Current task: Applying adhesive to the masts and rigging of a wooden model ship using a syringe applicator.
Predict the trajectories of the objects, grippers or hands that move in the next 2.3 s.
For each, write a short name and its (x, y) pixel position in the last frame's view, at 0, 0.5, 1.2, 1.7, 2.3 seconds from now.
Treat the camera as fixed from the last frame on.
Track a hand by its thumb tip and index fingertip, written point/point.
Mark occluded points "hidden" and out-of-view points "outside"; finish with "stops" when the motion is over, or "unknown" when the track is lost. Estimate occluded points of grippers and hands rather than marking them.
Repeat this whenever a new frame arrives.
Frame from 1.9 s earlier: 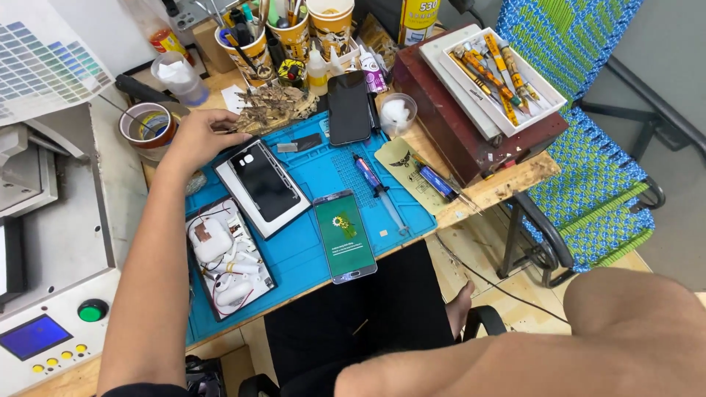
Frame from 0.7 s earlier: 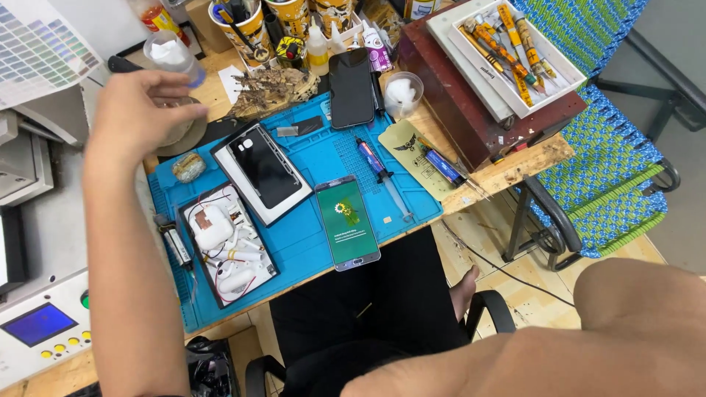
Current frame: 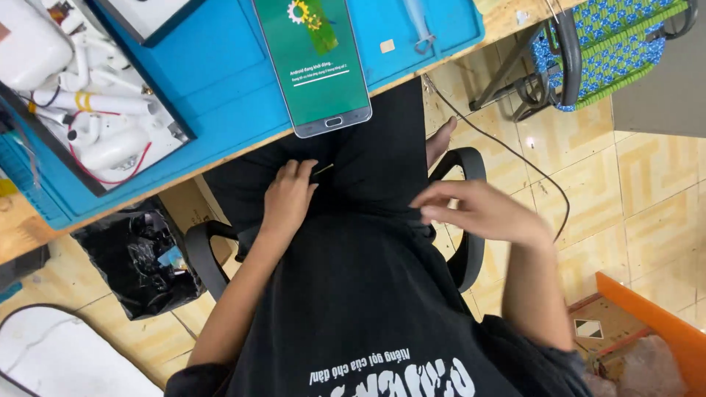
thin wooden stick: (323, 170) (418, 91) (525, 1) outside outside
black office chair with armrests: (472, 198) (472, 198) (474, 210) (470, 211) (470, 182)
left hand: (316, 189)/(314, 168) (340, 198)/(338, 197) (220, 244)/(181, 241) (213, 244)/(187, 246) (217, 257)/(188, 255)
right hand: (425, 219)/(415, 216) (341, 214)/(338, 188) (531, 15)/outside (528, 128)/(517, 126) (462, 182)/(478, 174)

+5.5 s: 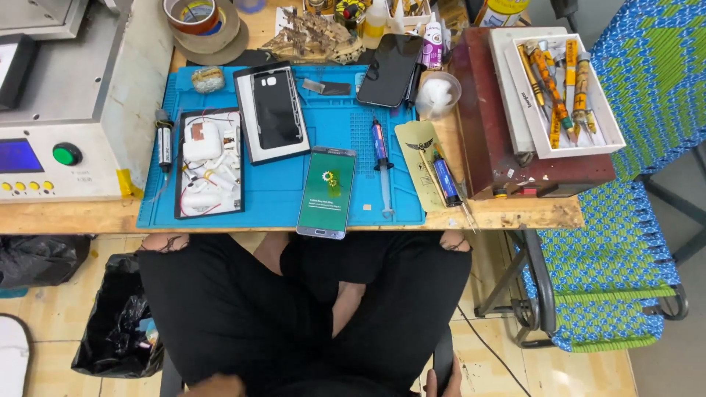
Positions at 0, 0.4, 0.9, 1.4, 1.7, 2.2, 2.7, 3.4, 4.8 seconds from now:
wooden model ship: (317, 42) (317, 42) (317, 42) (317, 42) (317, 42) (314, 38) (317, 24) (252, 125) (263, 127)
black office chair with armrests: (443, 358) (442, 356) (440, 344) (421, 357) stops
right hand: (434, 370)/(455, 353) (434, 370)/(458, 356) (430, 363)/(454, 348) (384, 155)/(383, 141) (325, 58)/(344, 9) (321, 60)/(347, 21) (320, 47)/(348, 8) (265, 182)/(307, 121) (258, 179)/(286, 133)

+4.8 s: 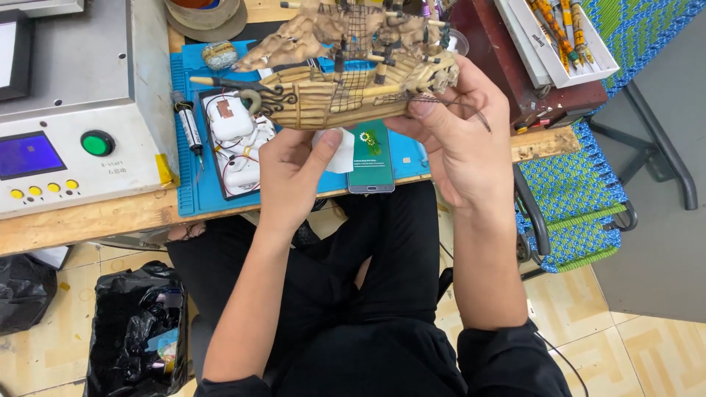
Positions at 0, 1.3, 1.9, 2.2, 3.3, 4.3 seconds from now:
wooden model ship: (347, 75) (394, 69) (334, 183) (326, 209) (274, 227) (291, 225)
adhesive syringe with clear plunger: (412, 125) (412, 125) (412, 125) (412, 125) (408, 118) (535, 162)
white tissue: (341, 152) outside (309, 18) (309, 18) (309, 18) hidden
left hand: (335, 135)/(340, 116) outside (359, 246)/(327, 196) (335, 242)/(307, 219) (284, 248)/(207, 231) (295, 252)/(218, 231)
right hand: (409, 99)/(414, 61) (450, 109)/(461, 74) (380, 198)/(401, 142) (368, 219)/(382, 162) (426, 109)/(409, 107) (500, 136)/(511, 148)

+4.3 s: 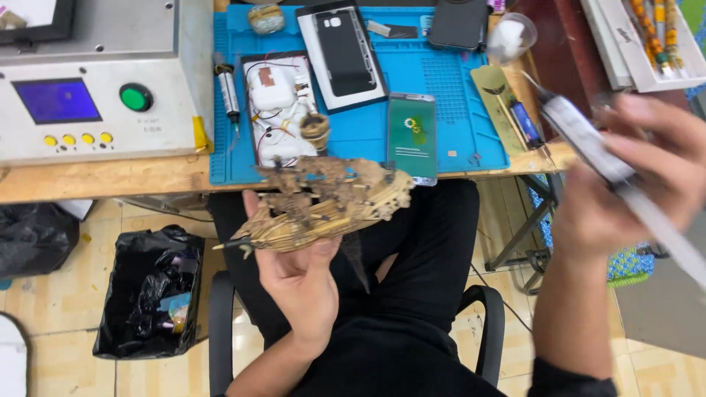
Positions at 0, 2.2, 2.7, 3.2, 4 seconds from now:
wooden model ship: (323, 206) (393, 234) (393, 236) (393, 237) (386, 226)
adhesive syringe with clear plunger: (612, 171) hidden (478, 307) (516, 298) (532, 331)
left hand: (329, 236)/(249, 202) (396, 268)/(318, 235) (397, 269)/(319, 233) (400, 272)/(318, 239) (394, 258)/(316, 229)

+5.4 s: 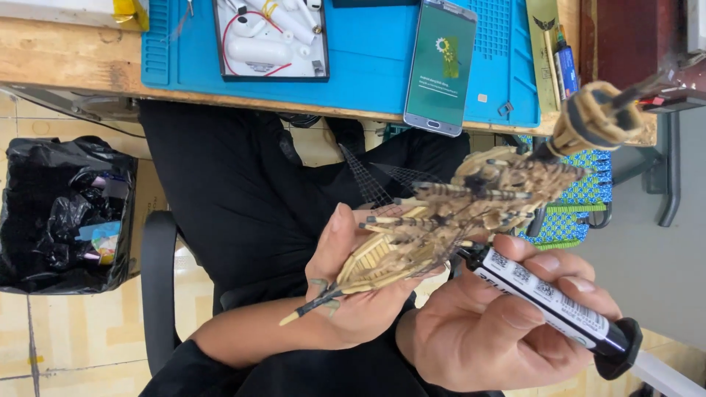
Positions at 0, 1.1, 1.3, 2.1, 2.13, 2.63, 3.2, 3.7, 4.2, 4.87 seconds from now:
wooden model ship: (452, 221) (440, 215) (441, 226) (389, 246) (387, 248) (378, 256) (397, 258) (402, 259) (443, 251) (447, 237)
adhesive syringe with clear plunger: (563, 311) (554, 294) (543, 310) (552, 349) (554, 350) (517, 335) (535, 335) (540, 347) (544, 330) (541, 304)
left hand: (428, 262)/(337, 218) (409, 252)/(346, 215) (393, 253)/(341, 224) (389, 286)/(278, 255) (388, 286)/(277, 257) (379, 383)/(281, 342) (383, 313)/(292, 253) (395, 297)/(320, 258) (321, 248)/(384, 248) (393, 258)/(372, 229)
right hand: (534, 304)/(570, 290) (512, 283)/(564, 268) (503, 289)/(553, 274) (494, 324)/(564, 326) (498, 327)/(567, 325) (471, 336)/(543, 314) (486, 324)/(562, 325) (495, 339)/(563, 338) (508, 318)/(566, 316) (491, 283)/(499, 280)

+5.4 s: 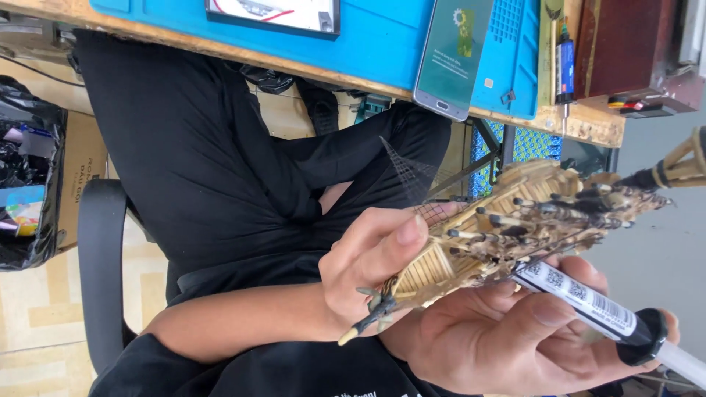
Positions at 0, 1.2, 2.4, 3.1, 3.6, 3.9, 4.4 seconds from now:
wooden model ship: (507, 237) (505, 242) (500, 243) (497, 241) (495, 238) (487, 228) (491, 226)
adhesive syringe with clear plunger: (596, 310) (605, 323) (612, 321) (610, 316) (611, 315) (609, 308) (609, 303)
left hand: (427, 255)/(415, 226) (451, 267)/(415, 231) (448, 265)/(410, 230) (445, 262)/(402, 229) (458, 269)/(403, 221) (460, 266)/(396, 208) (468, 264)/(403, 210)
right hand: (530, 289)/(602, 299) (563, 297)/(668, 338) (569, 303)/(665, 317) (572, 306)/(661, 321) (580, 293)/(654, 311) (578, 283)/(656, 306) (581, 282)/(657, 303)

